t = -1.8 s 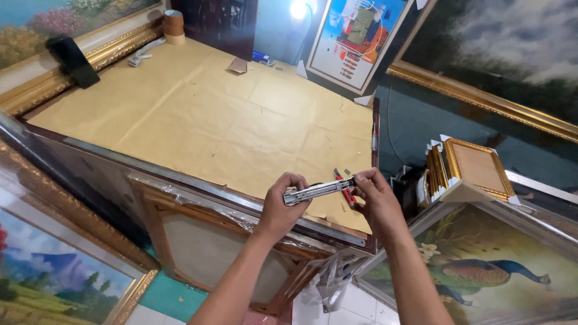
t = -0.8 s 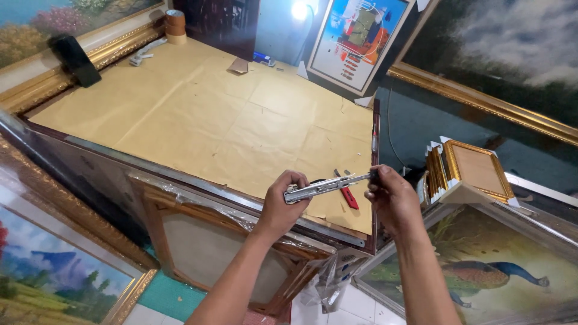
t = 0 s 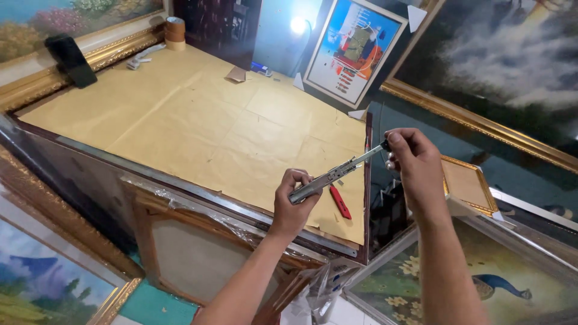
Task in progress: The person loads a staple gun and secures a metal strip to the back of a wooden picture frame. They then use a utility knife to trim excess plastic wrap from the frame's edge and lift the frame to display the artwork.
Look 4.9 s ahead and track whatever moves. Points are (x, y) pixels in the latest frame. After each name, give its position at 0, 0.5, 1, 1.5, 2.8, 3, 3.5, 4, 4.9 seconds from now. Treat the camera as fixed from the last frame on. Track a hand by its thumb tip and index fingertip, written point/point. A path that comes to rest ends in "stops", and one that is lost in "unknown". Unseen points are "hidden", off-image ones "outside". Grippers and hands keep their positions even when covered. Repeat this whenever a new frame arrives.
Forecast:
metal staple gun: (323, 181) (317, 180) (318, 195) (278, 204) (288, 195) stops
plastic-wrapped wooden picture frame: (212, 253) (212, 253) (212, 253) (212, 253) (191, 243) (182, 254) (164, 266) (167, 260) (184, 248)
left hand: (319, 191)/(305, 188) (310, 190)/(296, 190) (309, 208)/(300, 196) (282, 188)/(275, 191) (203, 233)/(199, 236) (199, 243)/(194, 245) (201, 252)/(198, 246) (201, 251)/(199, 249) (221, 237)/(214, 223)
right hand: (393, 134)/(387, 136) (361, 147)/(344, 150) (346, 184)/(334, 186) (273, 222)/(278, 184) (239, 253)/(234, 250) (234, 262)/(232, 259) (220, 262)/(222, 255) (222, 258)/(220, 253) (234, 242)/(246, 238)

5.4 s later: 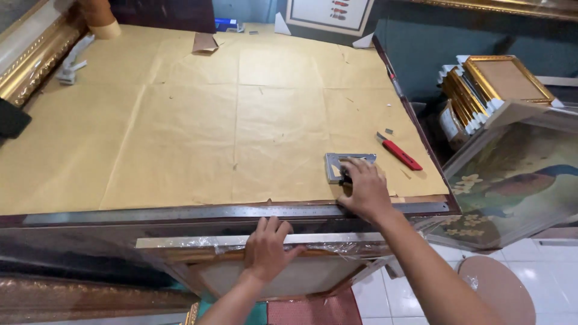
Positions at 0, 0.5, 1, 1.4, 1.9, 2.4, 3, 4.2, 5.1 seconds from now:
metal staple gun: (345, 167) (352, 215) (322, 279) (321, 272) (317, 278) (304, 269) (357, 277) (389, 115) (371, 78)
plastic-wrapped wooden picture frame: (284, 271) (282, 277) (278, 289) (278, 287) (278, 282) (278, 279) (282, 285) hidden hidden
left hand: (305, 249)/(288, 235) (303, 252)/(286, 240) (303, 263)/(285, 253) (300, 265)/(284, 253) (287, 264)/(285, 249) (287, 261)/(284, 250) (296, 274)/(290, 262) (375, 143)/(370, 133) (407, 80)/(379, 74)
right hand: (338, 199)/(342, 164) (353, 245)/(350, 218) (306, 305)/(330, 287) (308, 299)/(326, 271) (311, 312)/(319, 278) (301, 291)/(311, 278) (353, 298)/(348, 286) (390, 125)/(405, 114) (391, 91)/(377, 67)

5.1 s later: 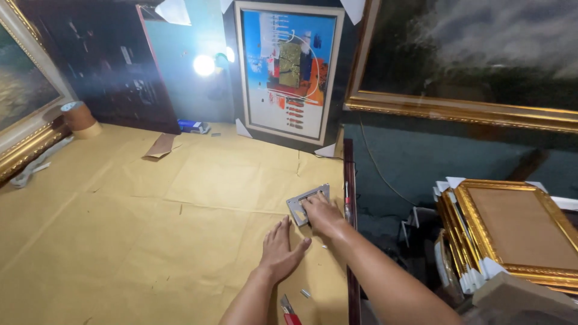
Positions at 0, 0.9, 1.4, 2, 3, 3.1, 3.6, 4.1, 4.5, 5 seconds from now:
metal staple gun: (307, 205) (322, 212) stops
left hand: (308, 238)/(287, 217) outside outside outside outside outside outside outside outside outside
right hand: (313, 235)/(302, 200) outside outside outside outside outside outside outside outside outside

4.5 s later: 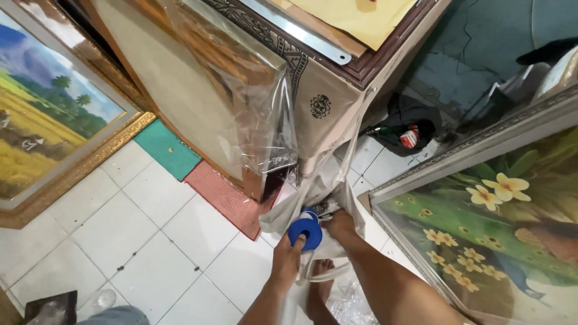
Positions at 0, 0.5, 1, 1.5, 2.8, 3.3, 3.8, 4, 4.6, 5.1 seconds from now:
plastic-wrapped wooden picture frame: (194, 90) (194, 90) (194, 90) (194, 90) (194, 90) (194, 90) (194, 90) (194, 90) (191, 90) (201, 105)
small metal stapler with blue tips: hidden hidden hidden (387, 207) (403, 46) outside outside outside outside outside
white cloth tote bag: (316, 217) (324, 216) (314, 218) (307, 201) hidden (309, 168) (309, 168) (309, 168) hidden hidden
blue spool of white cord: (305, 231) (316, 215) (303, 220) hidden hidden hidden hidden hidden hidden hidden
left hand: (301, 235)/(302, 226) (313, 217)/(302, 221) (302, 227)/(290, 229) (369, 215)/(361, 251) (553, 15)/outside unknown
right hand: (319, 224)/(328, 218) (347, 234)/(347, 232) (339, 239)/(343, 243) (461, 172)/(438, 189) outside unknown

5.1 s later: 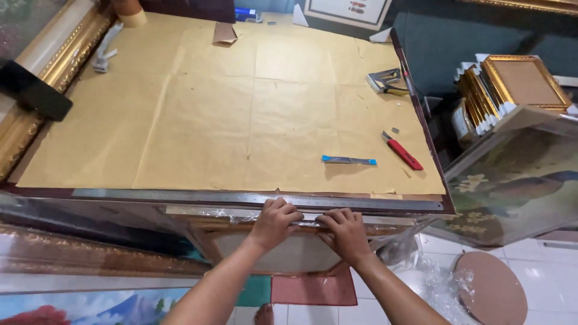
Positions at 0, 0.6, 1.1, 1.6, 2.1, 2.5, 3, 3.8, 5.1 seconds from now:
plastic-wrapped wooden picture frame: (294, 248) (293, 247) (291, 241) (289, 212) (288, 203) (288, 203) (288, 210) (285, 207) (284, 212)
small metal stapler with blue tips: (349, 161) (349, 161) (349, 161) (349, 161) (349, 161) (349, 161) (349, 161) (338, 159) (317, 238)
left hand: (300, 230)/(298, 220) (296, 229)/(293, 227) (287, 228)/(285, 228) (290, 240)/(287, 235) (284, 238)/(285, 239) (286, 246)/(282, 244) (287, 259)/(280, 253) (292, 264)/(289, 254) (291, 265)/(291, 253)
right hand: (320, 233)/(320, 219) (314, 232)/(312, 226) (307, 230)/(309, 224) (309, 233)/(307, 230) (308, 240)/(305, 240) (302, 244)/(303, 243) (304, 255)/(305, 248) (323, 188)/(329, 177) (304, 282)/(307, 267)

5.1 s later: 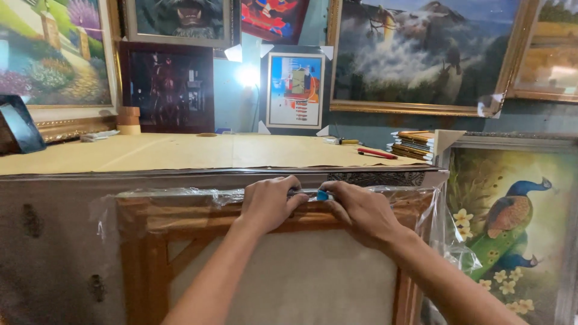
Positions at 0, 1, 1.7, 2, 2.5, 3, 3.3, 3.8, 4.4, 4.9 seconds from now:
small metal stapler with blue tips: (325, 196) (339, 207) (339, 204) (340, 203) (320, 199) (346, 205) (346, 219) (315, 190) (323, 197) (327, 196)
left hand: (301, 196)/(297, 191) (300, 194)/(298, 190) (303, 199)/(297, 187) (302, 198)/(297, 187) (303, 199)/(296, 183) (291, 196)/(292, 190) (290, 194)/(292, 194) (290, 196)/(293, 191) (285, 195)/(290, 189) (291, 199)/(292, 189)
right hand: (325, 200)/(323, 190) (319, 206)/(319, 191) (317, 198)/(315, 183) (316, 198)/(314, 184) (321, 194)/(315, 186) (332, 184)/(326, 178) (330, 174)/(321, 194) (312, 197)/(306, 181) (309, 202)/(305, 193) (307, 199)/(299, 184)

